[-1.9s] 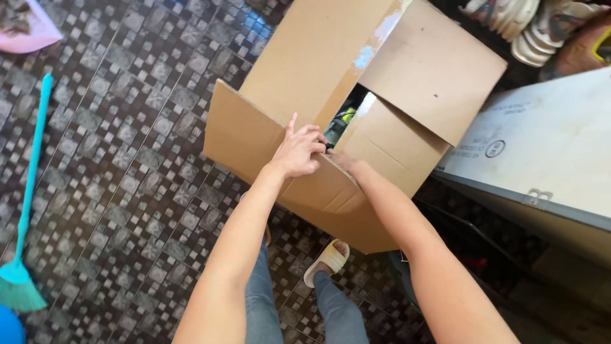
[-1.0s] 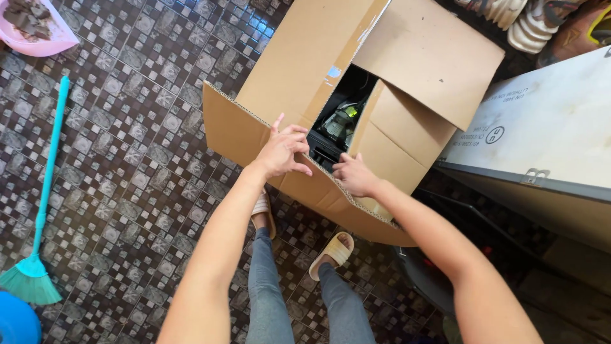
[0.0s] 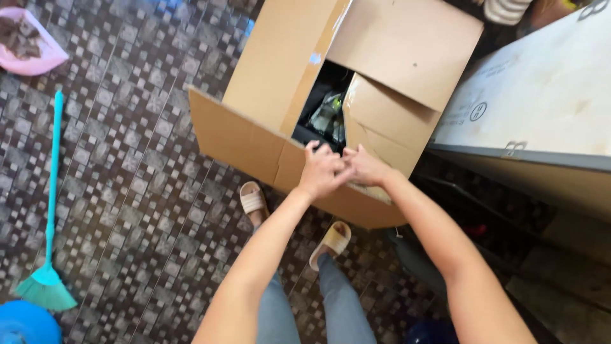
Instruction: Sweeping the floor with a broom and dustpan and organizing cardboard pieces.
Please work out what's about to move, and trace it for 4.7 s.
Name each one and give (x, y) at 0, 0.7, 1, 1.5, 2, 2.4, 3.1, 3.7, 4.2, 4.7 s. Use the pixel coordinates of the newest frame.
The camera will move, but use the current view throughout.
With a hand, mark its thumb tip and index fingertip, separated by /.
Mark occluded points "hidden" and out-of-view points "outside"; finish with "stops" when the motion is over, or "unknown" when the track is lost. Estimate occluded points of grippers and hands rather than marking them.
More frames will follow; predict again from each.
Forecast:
large brown cardboard box: (334, 105) (336, 114) (342, 121) (351, 122) (356, 122) (352, 125) (357, 125) (351, 120) (350, 116) (343, 106)
left hand: (350, 172)/(342, 174) (345, 147)/(339, 157) (347, 131)/(341, 141) (343, 114)/(335, 123) (347, 124)/(342, 135) (398, 149)/(390, 161) (395, 135)/(384, 150) (395, 128)/(389, 133) (386, 127)/(378, 136) (395, 141)/(392, 137)
right hand: (344, 181)/(345, 178) (374, 177)/(378, 180) (404, 175)/(408, 179) (425, 170)/(437, 169) (417, 189)/(413, 167) (403, 175)/(402, 162) (427, 173)/(437, 171) (416, 173)/(426, 171) (408, 182)/(419, 184) (415, 152)/(417, 142)

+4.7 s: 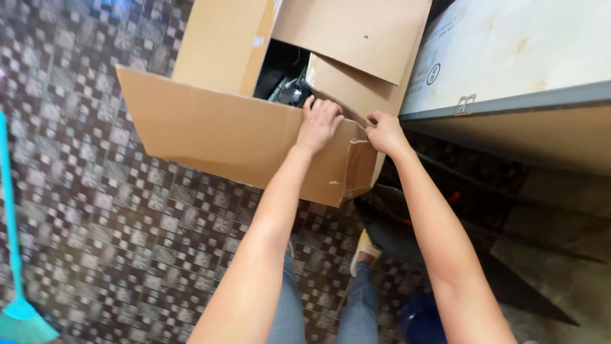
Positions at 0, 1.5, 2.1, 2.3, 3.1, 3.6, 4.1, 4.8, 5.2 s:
large brown cardboard box: (284, 88) (279, 78) (276, 82) (269, 85) (261, 91) (264, 90) (261, 90) (265, 84) (267, 86)
left hand: (342, 118)/(339, 115) (347, 130)/(338, 121) (334, 125)/(325, 118) (336, 133)/(322, 116) (324, 125)/(328, 105) (324, 110)/(325, 108) (330, 109)/(334, 105) (336, 113)/(338, 106) (342, 107)/(344, 102)
right hand: (366, 127)/(367, 117) (347, 123)/(359, 123) (336, 116)/(351, 117) (334, 117)/(348, 119) (336, 114)/(356, 113) (337, 118)/(341, 120) (319, 108)/(321, 105) (300, 122)/(301, 116) (304, 119)/(312, 110)

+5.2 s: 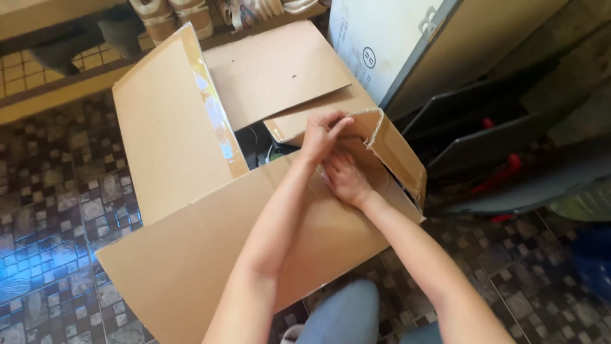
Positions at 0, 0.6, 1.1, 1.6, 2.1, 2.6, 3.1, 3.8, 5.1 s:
large brown cardboard box: (263, 172) (255, 163) (255, 165) (263, 169) (263, 176) (259, 169) (265, 167) (272, 156) (271, 159)
left hand: (349, 119)/(344, 116) (354, 117)/(349, 112) (365, 129)/(333, 116) (374, 138)/(339, 125) (372, 144)/(356, 129) (308, 174)/(338, 165) (294, 222)/(290, 187) (268, 244)/(238, 207) (163, 268)/(163, 271)
right hand: (322, 169)/(320, 155) (315, 170)/(309, 163) (309, 122)/(296, 120) (311, 120)/(293, 122) (327, 188)/(321, 178) (358, 220)/(376, 180) (352, 231)/(345, 182) (343, 166)/(339, 147) (394, 182)/(398, 178)

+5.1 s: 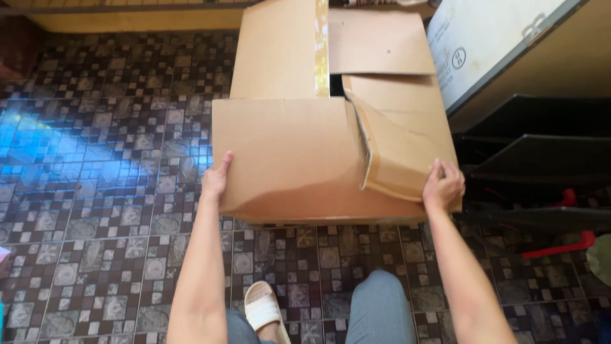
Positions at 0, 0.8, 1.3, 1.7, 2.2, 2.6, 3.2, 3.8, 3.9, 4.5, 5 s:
large brown cardboard box: (336, 115) (336, 101) (347, 90) stops
left hand: (230, 155)/(222, 166) (238, 132)/(213, 130) (116, 192)/(52, 152) outside unknown
right hand: (436, 161)/(441, 162) (417, 123)/(423, 123) (300, 119)/(311, 85) outside outside outside outside outside outside outside unknown

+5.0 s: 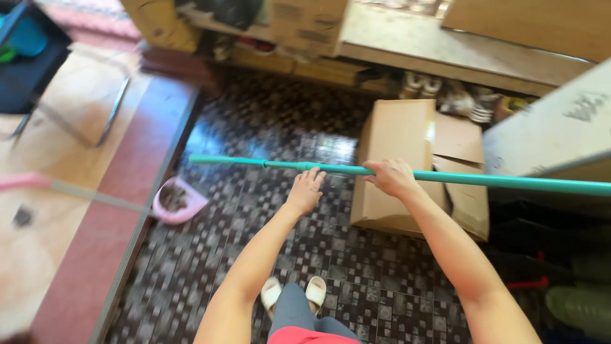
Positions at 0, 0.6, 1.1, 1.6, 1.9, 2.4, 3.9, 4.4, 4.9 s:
teal plastic broom: (382, 172) (450, 108) (511, 78) (553, 78) (541, 76) (526, 46) (447, 37) (457, 147) (482, 165)
left hand: (321, 194)/(324, 173) (406, 113)/(406, 108) (434, 72)/(444, 51) (457, 39)/(469, 19) (447, 22)/(457, 5) (435, 8)/outside (357, 30)/(359, 15) (369, 62)/(374, 45) (405, 91)/(415, 77)
right hand: (363, 179)/(365, 167) (420, 110)/(424, 108) (484, 68)/(487, 64) (543, 53)/(543, 55) (525, 51)/(524, 55) (507, 30)/(509, 31) (419, 48)/(417, 44) (440, 122)/(441, 125) (474, 139)/(475, 138)

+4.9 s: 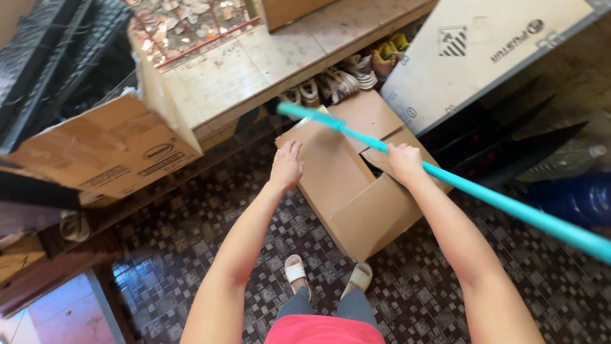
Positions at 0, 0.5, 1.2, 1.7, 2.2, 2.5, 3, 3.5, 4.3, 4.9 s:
teal plastic broom: (415, 162) (442, 152) (443, 123) (443, 139) (482, 136) (494, 151) (479, 162) (369, 177) (272, 168) (273, 182)
left hand: (302, 164)/(300, 143) (336, 153)/(332, 133) (353, 147)/(345, 133) (356, 158)/(350, 144) (364, 163)/(360, 148) (374, 170)/(371, 156) (395, 180)/(391, 156) (310, 211)/(310, 205) (232, 234)/(218, 223) (223, 235)/(210, 224)
right hand: (394, 154)/(394, 150) (423, 140)/(425, 139) (413, 114)/(406, 108) (423, 124)/(422, 121) (462, 125)/(460, 125) (469, 157)/(469, 157) (450, 156)/(430, 147) (387, 189)/(383, 174) (302, 182)/(298, 176) (276, 191)/(276, 188)

